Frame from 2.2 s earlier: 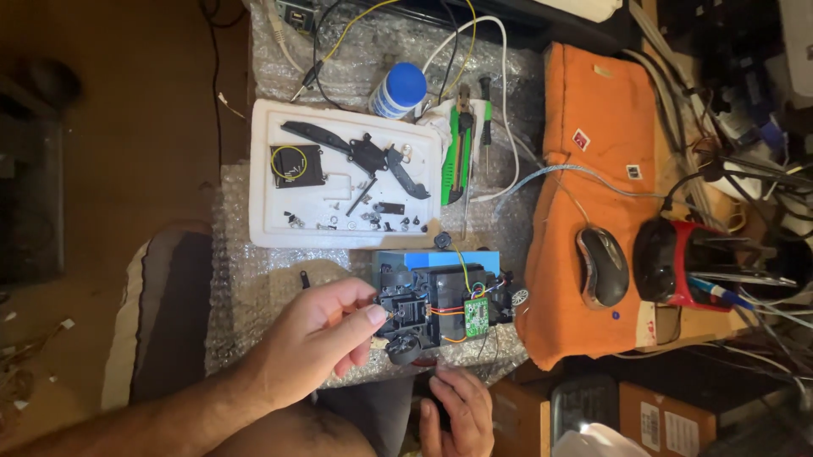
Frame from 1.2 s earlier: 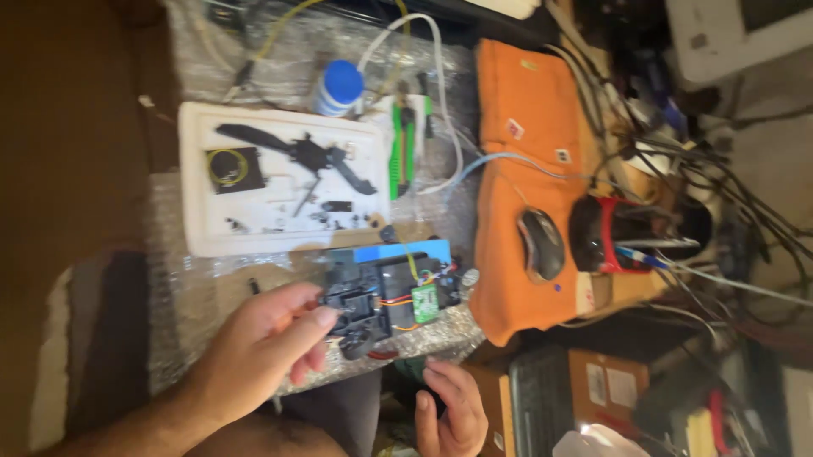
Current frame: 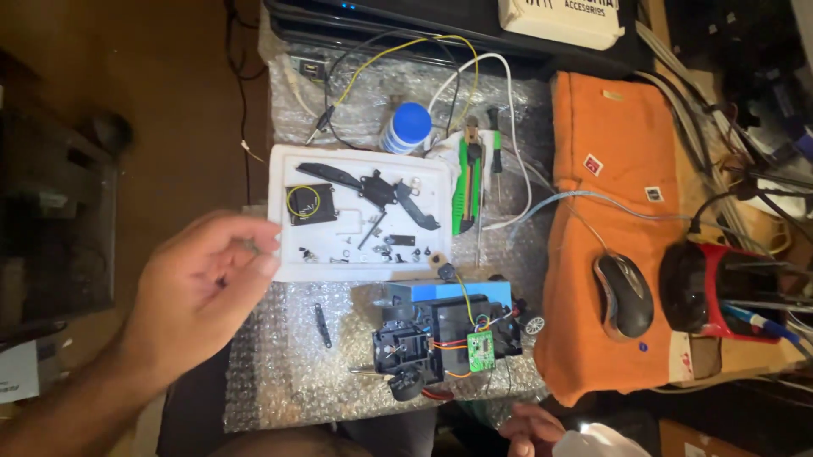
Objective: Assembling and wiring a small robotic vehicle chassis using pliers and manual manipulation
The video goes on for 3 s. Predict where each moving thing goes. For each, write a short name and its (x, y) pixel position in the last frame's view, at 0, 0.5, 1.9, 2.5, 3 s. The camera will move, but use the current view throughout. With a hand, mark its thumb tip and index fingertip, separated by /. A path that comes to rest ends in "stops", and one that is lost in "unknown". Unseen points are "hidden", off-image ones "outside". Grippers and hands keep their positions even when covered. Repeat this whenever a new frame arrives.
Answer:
small black plastic steering link: (323, 326) (323, 326) (322, 338) (348, 298) (326, 318)
left hand: (274, 262)/(281, 244) (311, 199)/(312, 178) (306, 346)/(320, 335) (347, 307)/(357, 297) (315, 329)/(321, 323)

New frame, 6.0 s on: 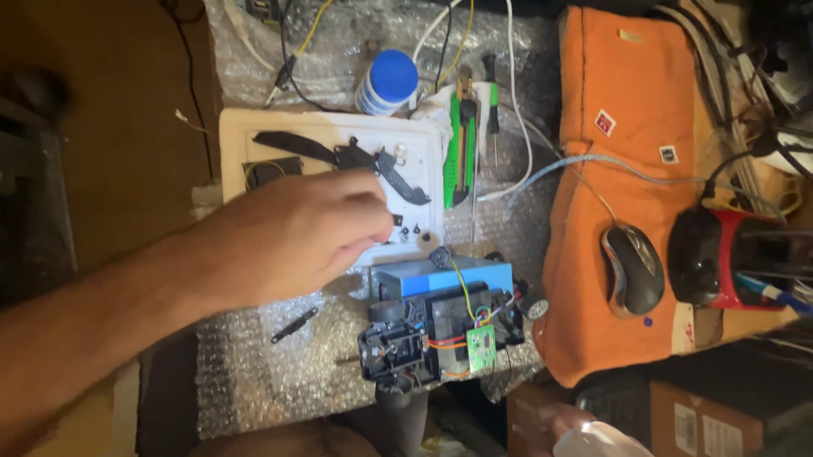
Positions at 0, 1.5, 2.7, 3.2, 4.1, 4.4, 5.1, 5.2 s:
black toy car chassis with circuit board: (442, 338) (414, 333) (410, 326) (412, 325) stops
tiny metal spring: hidden (390, 398) (364, 380) (360, 366) (362, 357) stops
left hand: (365, 252)/(357, 259) (353, 355)/(358, 376) (355, 355)/(320, 390) (355, 357)/(320, 394) (357, 354)/(331, 390) stops

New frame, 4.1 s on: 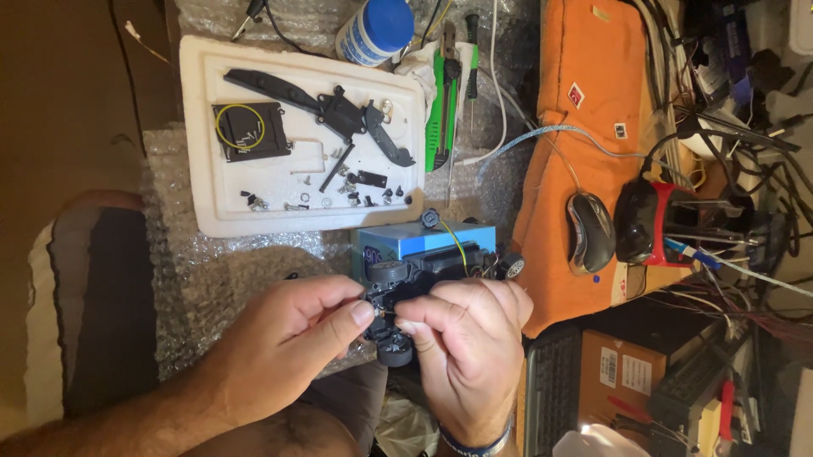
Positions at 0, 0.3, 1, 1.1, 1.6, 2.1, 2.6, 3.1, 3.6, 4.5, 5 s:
small black plastic steering link: (292, 277) (292, 277) (292, 277) (292, 277) (292, 277) (292, 277) (292, 277) hidden hidden (323, 287) (354, 339)
left hand: (370, 311)/(345, 347) (370, 309)/(343, 345) (375, 308)/(346, 345) (375, 308)/(346, 345) (372, 305)/(351, 342) (376, 304)/(350, 341) (374, 301)/(351, 338) (333, 304)/(346, 293) (288, 304)/(274, 304) (316, 327)/(311, 323) (341, 341)/(341, 335)

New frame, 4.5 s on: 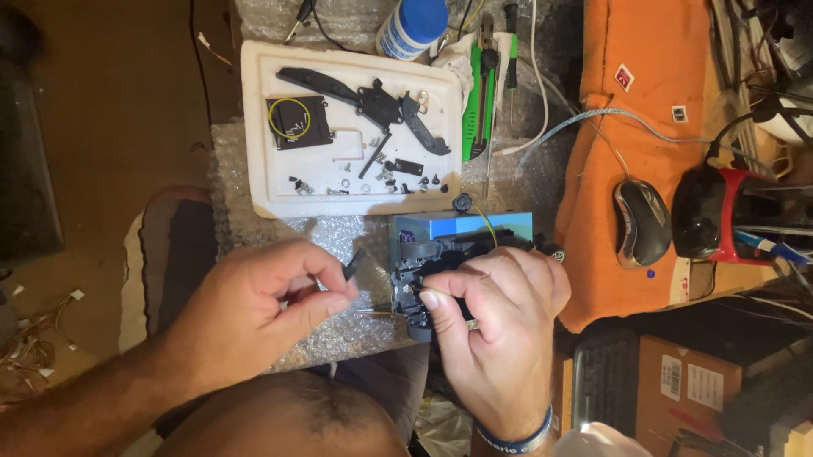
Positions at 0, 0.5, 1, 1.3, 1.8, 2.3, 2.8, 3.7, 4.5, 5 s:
black toy car chassis with circuit board: (450, 261) (446, 261) (444, 261) (440, 262) (443, 262) (445, 261) (450, 259) (449, 257) (420, 266) (420, 262)
small black plastic steering link: (352, 267) (377, 314) (382, 304) (397, 289) (396, 304) (389, 307) hidden hidden (393, 293) (397, 283)
left hand: (344, 301)/(338, 297) (363, 312)/(363, 306) (346, 291)/(369, 289) (369, 269)/(383, 269) (373, 273)/(384, 297) (381, 283)/(379, 290) (389, 269)/(370, 287) (389, 270)/(372, 287) (379, 330)/(368, 309) (417, 305)/(368, 311)
right hand: (429, 291)/(429, 291) (425, 290)/(428, 288) (424, 290)/(427, 290) (420, 293)/(425, 290) (420, 296)/(424, 293) (420, 294)/(422, 295) (421, 291)/(428, 290) (419, 288)/(428, 289) (405, 289)/(415, 291) (403, 290)/(414, 287)

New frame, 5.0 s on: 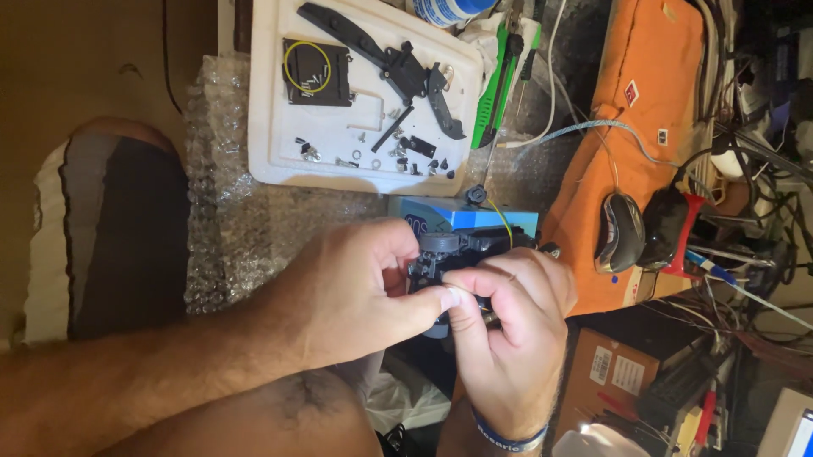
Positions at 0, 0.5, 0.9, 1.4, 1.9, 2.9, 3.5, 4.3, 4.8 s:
black toy car chassis with circuit board: (462, 258) (463, 257) (466, 254) (473, 256) (477, 253) (457, 264) (458, 264) (472, 254) (495, 252)
small black plastic steering link: (434, 277) (433, 276) (431, 282) (428, 292) stops
left hand: (451, 300)/(400, 302) (437, 307)/(419, 290) (423, 275)/(410, 245) (408, 244)/(459, 233) (423, 269)/(431, 273) (420, 353)/(410, 340) (414, 350)/(414, 329) (436, 279)/(419, 266) (462, 268)/(410, 276)

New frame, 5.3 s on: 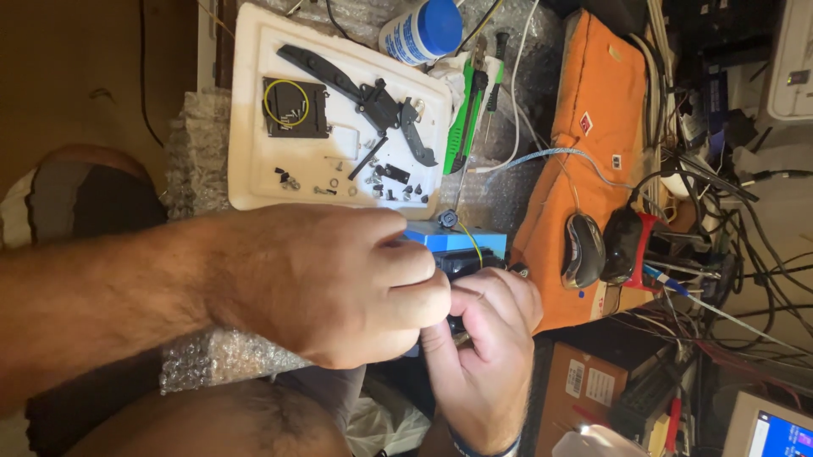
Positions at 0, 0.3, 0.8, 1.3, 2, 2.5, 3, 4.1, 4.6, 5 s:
black toy car chassis with circuit board: (455, 267) (451, 269) (445, 269) (444, 268) (442, 269) (435, 277) stops
left hand: (425, 305)/(357, 317) (429, 325)/(367, 314) (428, 332)/(392, 303) (420, 316)/(374, 304) (410, 299)/(386, 301) (394, 328)/(356, 300) (395, 344)/(410, 239) (401, 331)/(396, 270) (399, 344)/(393, 266) (380, 278)/(423, 234)

